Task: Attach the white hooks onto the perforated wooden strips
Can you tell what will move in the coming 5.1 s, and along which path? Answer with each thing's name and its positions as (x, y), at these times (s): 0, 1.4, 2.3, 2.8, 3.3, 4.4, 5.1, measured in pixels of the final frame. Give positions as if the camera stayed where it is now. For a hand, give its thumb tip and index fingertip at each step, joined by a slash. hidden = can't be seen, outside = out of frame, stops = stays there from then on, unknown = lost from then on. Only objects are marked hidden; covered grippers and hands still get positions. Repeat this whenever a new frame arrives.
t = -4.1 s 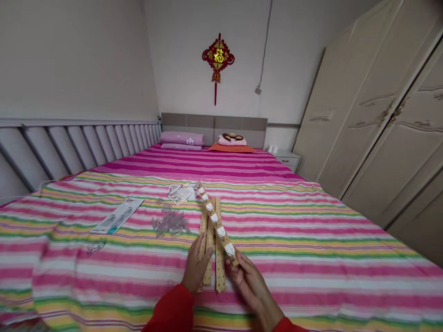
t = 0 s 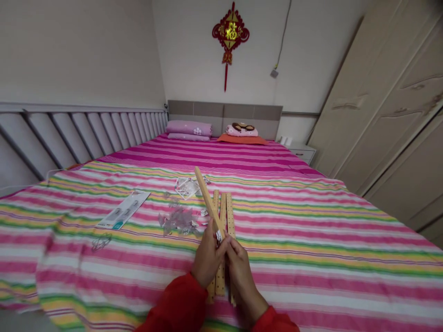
perforated wooden strip: (211, 208) (240, 240) stops
left hand: (225, 235)/(216, 217) (213, 261)/(213, 248) (214, 261)/(213, 249) (212, 272)/(212, 259) outside (193, 244)/(197, 269) (195, 228)/(194, 232)
right hand: (225, 239)/(221, 231) (252, 276)/(249, 262) (248, 277)/(243, 259) (261, 300)/(251, 278) outside (311, 269)/(305, 308) (275, 283)/(266, 311)

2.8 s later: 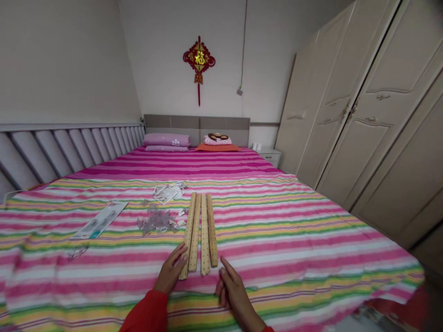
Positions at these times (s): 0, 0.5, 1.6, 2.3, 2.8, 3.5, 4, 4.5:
white hook: hidden hidden hidden hidden hidden (176, 235) (187, 237) (211, 245)
left hand: (186, 254)/(188, 247) (180, 328)/(188, 291) (166, 230)/(172, 251) (172, 226)/(171, 229) (167, 222)/(164, 225) (174, 232)/(173, 233) (168, 230)/(167, 233) (177, 237)/(174, 235)
right hand: (223, 265)/(221, 257) (251, 311)/(238, 289) (252, 233)/(249, 260) (232, 250)/(227, 273) (228, 257)/(223, 279) (176, 234)/(179, 235) (188, 239)/(189, 245) (212, 246)/(214, 253)

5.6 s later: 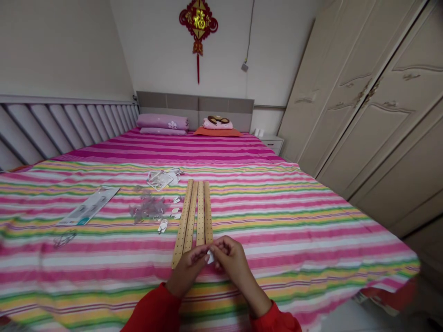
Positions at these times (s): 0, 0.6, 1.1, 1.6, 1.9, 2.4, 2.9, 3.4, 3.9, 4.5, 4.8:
white hook: (210, 256) (206, 246) (210, 247) (211, 238) (210, 241) (209, 241) stops
left hand: (211, 255)/(215, 247) (206, 250)/(205, 247) (211, 249)/(208, 246) (211, 237)/(208, 236) (207, 242)/(210, 238) (203, 245)/(209, 239) (203, 248)/(207, 240) (199, 251)/(207, 239) (202, 252)/(210, 242) (195, 250)/(202, 238) (194, 250)/(200, 242)
right hand: (209, 245)/(214, 249) (214, 244)/(215, 248) (214, 249)/(213, 253) (212, 239)/(215, 240) (212, 240)/(215, 243) (211, 241)/(215, 244) (211, 239)/(216, 243) (213, 236)/(216, 248) (210, 239)/(214, 250) (213, 251)/(215, 254) (208, 256)/(211, 255)

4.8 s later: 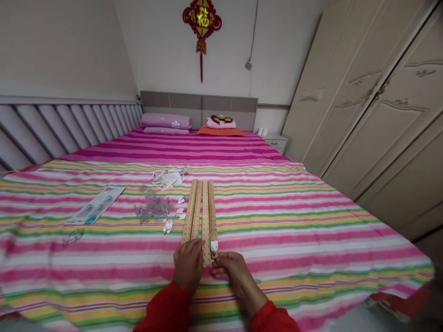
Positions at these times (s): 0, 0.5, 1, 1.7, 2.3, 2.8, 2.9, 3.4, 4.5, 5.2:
white hook: (168, 225) (168, 225) (168, 225) (168, 226) (180, 234) (214, 247) (216, 248) (220, 246) (219, 234) (221, 230)
left hand: (199, 251)/(205, 243) (204, 240)/(212, 234) (206, 237)/(213, 229) (168, 234)/(164, 232) (176, 236)/(173, 236) (209, 251)/(210, 251) (211, 252)/(209, 254) (219, 241)/(216, 244) (223, 228)/(222, 226) (222, 235)/(218, 235)
right hand: (214, 258)/(216, 257) (213, 256)/(214, 257) (219, 261)/(216, 261) (232, 257)/(231, 263) (212, 253)/(212, 251) (213, 251)/(216, 239) (217, 249)/(219, 238) (224, 246)/(223, 247) (222, 233)/(224, 238) (225, 229)/(227, 230)

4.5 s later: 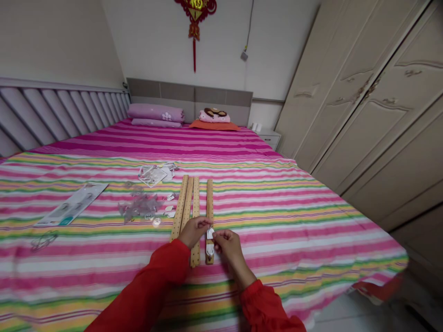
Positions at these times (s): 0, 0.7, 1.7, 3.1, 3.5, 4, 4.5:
left hand: (214, 227)/(213, 225) (212, 234)/(208, 234) (202, 241)/(210, 231) (202, 242)/(211, 232) (203, 243)/(210, 233) (173, 223)/(177, 218) (163, 213)/(165, 214)
right hand: (212, 232)/(215, 237) (215, 228)/(218, 228) (213, 228)/(212, 228) (212, 229)/(216, 229) (211, 229)/(216, 229) (217, 224)/(217, 233) (218, 224)/(217, 233)

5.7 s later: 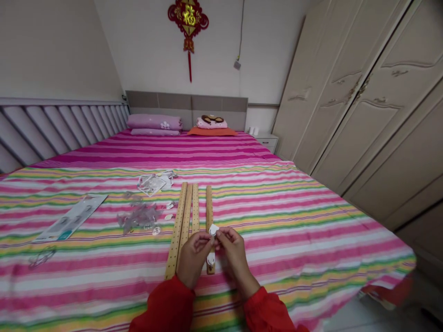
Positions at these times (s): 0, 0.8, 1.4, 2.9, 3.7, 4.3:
white hook: (169, 217) (169, 217) (169, 217) (169, 217) (169, 217) (191, 216)
left hand: (214, 239)/(211, 238) (204, 229)/(210, 221) (203, 230)/(211, 222) (205, 236)/(214, 225) (169, 220)/(172, 211) (188, 214)/(190, 208)
right hand: (217, 230)/(218, 232) (213, 224)/(214, 225) (214, 223)/(214, 225) (212, 221)/(216, 228) (215, 219)/(217, 229) (218, 218)/(218, 225)

